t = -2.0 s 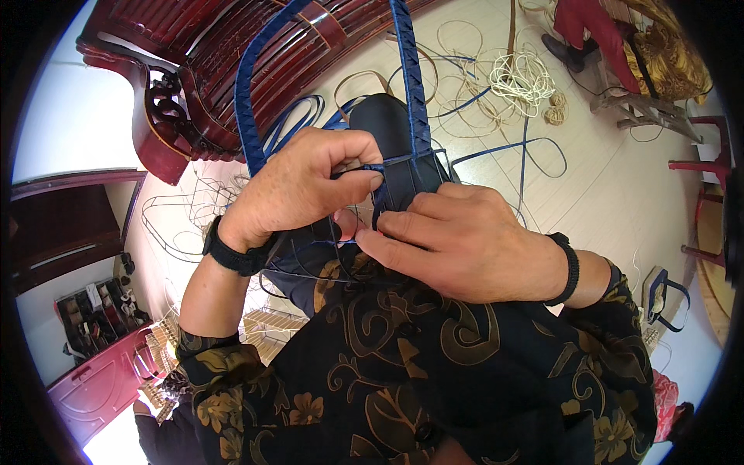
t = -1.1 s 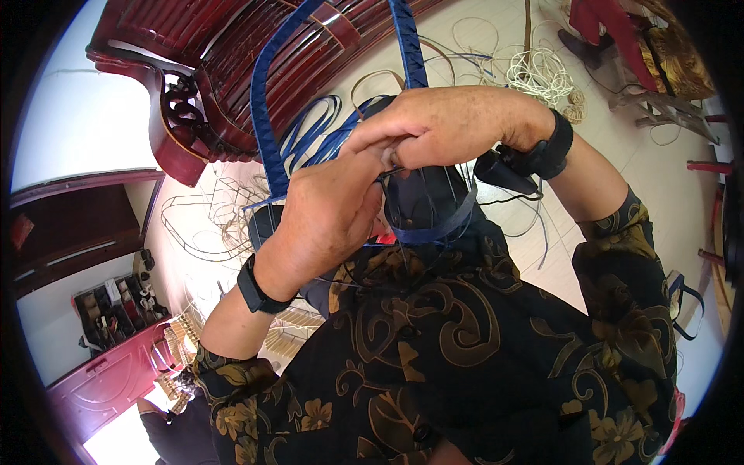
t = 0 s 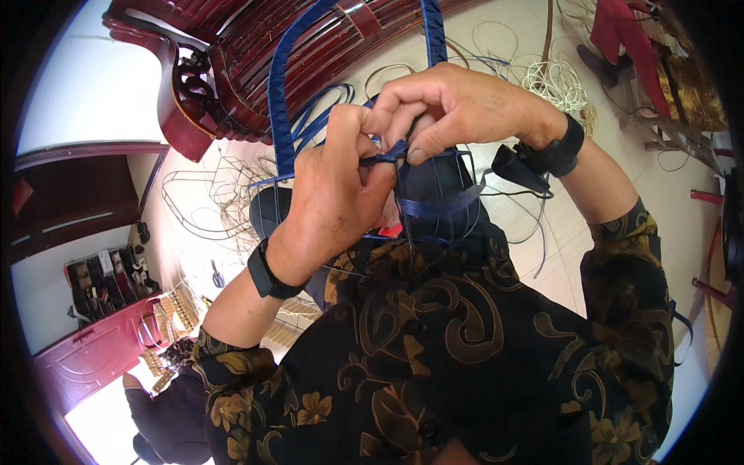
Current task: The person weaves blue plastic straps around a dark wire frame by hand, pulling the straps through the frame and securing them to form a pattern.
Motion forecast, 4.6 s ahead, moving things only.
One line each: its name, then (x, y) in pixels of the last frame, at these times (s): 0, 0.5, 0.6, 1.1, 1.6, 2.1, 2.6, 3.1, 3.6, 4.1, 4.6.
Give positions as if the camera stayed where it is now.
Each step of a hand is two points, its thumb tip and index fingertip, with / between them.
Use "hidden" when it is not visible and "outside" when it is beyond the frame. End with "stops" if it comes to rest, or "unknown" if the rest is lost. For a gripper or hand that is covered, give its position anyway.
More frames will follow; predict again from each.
dark wire basket frame with blue-wrapped handle: (386, 202) (379, 204) (379, 206) (367, 211) (373, 208) (376, 215) (370, 227) (364, 227) (364, 220) stops
long blue plastic strap: (395, 152) (407, 139) (411, 136) (484, 82) (557, 146) (567, 171) (435, 166) (420, 147) (418, 139) (413, 164) (416, 162)
left hand: (377, 160)/(371, 124) (376, 173)/(381, 160) (377, 173)/(383, 160) (380, 180)/(384, 174) (390, 174)/(401, 159) (392, 176)/(402, 164) (398, 184)/(407, 170) (394, 187)/(389, 163) (384, 175)/(382, 158) (387, 161)/(393, 165) (397, 171)/(399, 188)
right hand: (413, 161)/(380, 134) (431, 123)/(404, 116) (429, 113)/(406, 108) unknown

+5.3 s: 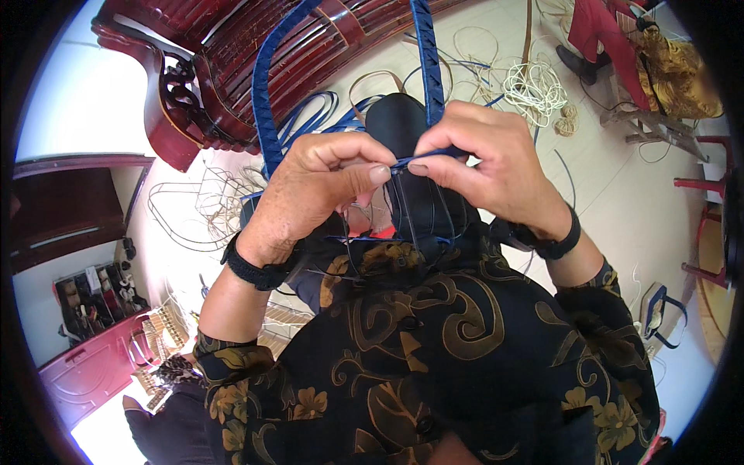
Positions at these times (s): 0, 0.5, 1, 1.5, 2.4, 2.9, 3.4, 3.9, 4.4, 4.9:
dark wire basket frame with blue-wrapped handle: (370, 209) (360, 215) (361, 223) (359, 225) (364, 222) (367, 218) stops
long blue plastic strap: (424, 156) (398, 163) (418, 156) (402, 168) (423, 156) (410, 158) (414, 168) (408, 179) (409, 170) (411, 170)
right hand: (421, 165)/(427, 154) (407, 155)/(412, 150) (428, 160)/(409, 146) (414, 153)/(404, 152) (428, 176)/(409, 149) (417, 198)/(419, 172) (423, 193)/(425, 187) (421, 185)/(425, 173) (426, 175)/(432, 163) (434, 169)/(438, 158)

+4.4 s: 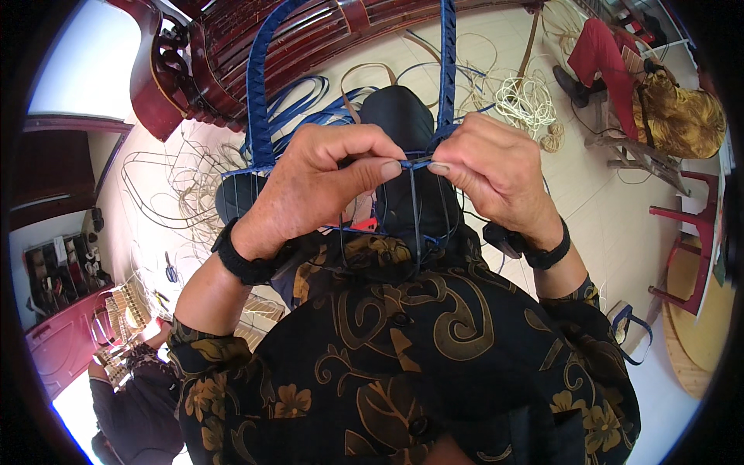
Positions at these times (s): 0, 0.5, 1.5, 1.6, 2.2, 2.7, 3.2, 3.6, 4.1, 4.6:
long blue plastic strap: (418, 163) (421, 163) (415, 136) (421, 139) (524, 179) (506, 210) (451, 197) (399, 165) (403, 159) (403, 160)
left hand: (391, 167)/(395, 169) (389, 167)/(394, 163) (384, 169)/(383, 169) (384, 168)/(383, 169) (386, 166)/(389, 162) (389, 168)/(390, 166) (385, 182)/(390, 169) (379, 174)/(382, 163) stops
right hand: (435, 171)/(444, 159) (446, 166)/(451, 156) (432, 129)/(435, 114) (441, 136)/(443, 123) (682, 211)/(689, 202) (669, 310)/(671, 305) (567, 189)/(564, 169) (421, 184)/(424, 168) (426, 168)/(433, 165) (427, 171)/(437, 171)

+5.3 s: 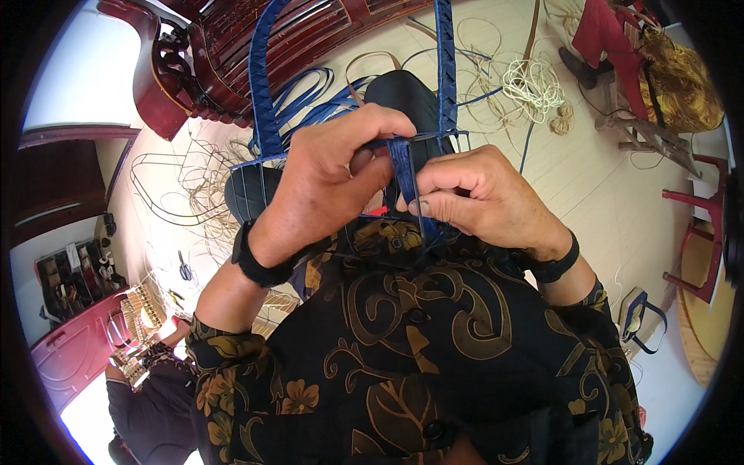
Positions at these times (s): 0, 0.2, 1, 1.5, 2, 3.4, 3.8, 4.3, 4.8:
dark wire basket frame with blue-wrapped handle: (372, 192) (372, 193) (366, 193) (360, 195) (355, 198) (369, 189) (374, 182) (376, 185) (377, 189)
long blue plastic strap: (402, 169) (400, 175) (373, 153) (371, 151) (400, 141) (419, 155) (411, 148) (419, 162) (411, 160)
left hand: (384, 157)/(404, 134) (382, 156)/(403, 133) (375, 123)/(383, 113) (371, 114)/(379, 106) (378, 125)/(385, 99) (394, 150)/(398, 146) (398, 156)/(401, 148) (396, 148)/(398, 146) (396, 152)/(396, 153)
right hand: (417, 204)/(413, 206) (417, 212)/(412, 215) (420, 212)/(416, 211) (428, 172)/(428, 175) (390, 129)/(393, 118) (426, 171)/(420, 160) (425, 171)/(423, 158) (424, 179)/(426, 191) (419, 180)/(425, 203)

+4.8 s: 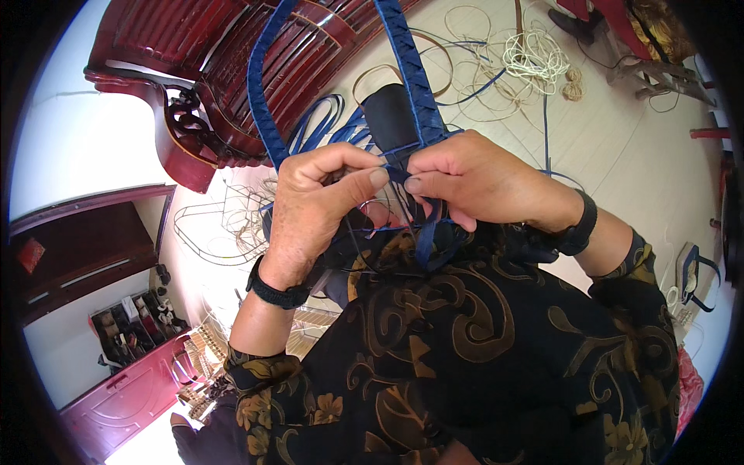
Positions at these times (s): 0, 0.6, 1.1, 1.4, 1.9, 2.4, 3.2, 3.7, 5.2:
dark wire basket frame with blue-wrapped handle: (372, 209) (364, 203) (364, 208) (364, 209) (362, 210) (345, 212) (352, 213) (363, 206) (363, 214)
long blue plastic strap: (399, 176) (386, 166) (396, 162) (399, 159) (422, 208) (367, 141) (350, 116) (354, 124) (350, 133)
left hand: (380, 172)/(382, 173) (370, 153)/(398, 157) (381, 161)/(401, 181) (384, 163)/(396, 179) (386, 149)/(382, 165) (374, 89)/(365, 119) (359, 165)/(368, 143) (365, 170)/(374, 157) (361, 164)/(346, 145)
right hand: (412, 191)/(424, 211) (407, 192)/(412, 193) (392, 181)/(425, 185) (394, 183)/(426, 182) (390, 133)/(404, 131) (358, 138)/(370, 151) (359, 130)/(373, 144) (362, 134)/(375, 148) (410, 169)/(346, 41)

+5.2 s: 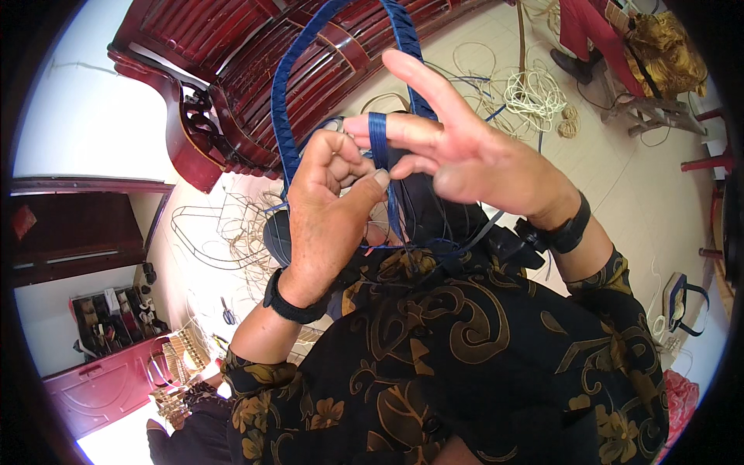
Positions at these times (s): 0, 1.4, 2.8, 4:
long blue plastic strap: (379, 139) (389, 134) (519, 103) (509, 139)
left hand: (381, 171)/(369, 153) (385, 172)/(388, 164) (394, 161)/(398, 157) (389, 163)/(391, 158)
right hand: (435, 165)/(387, 63) (430, 149)/(417, 125) unknown

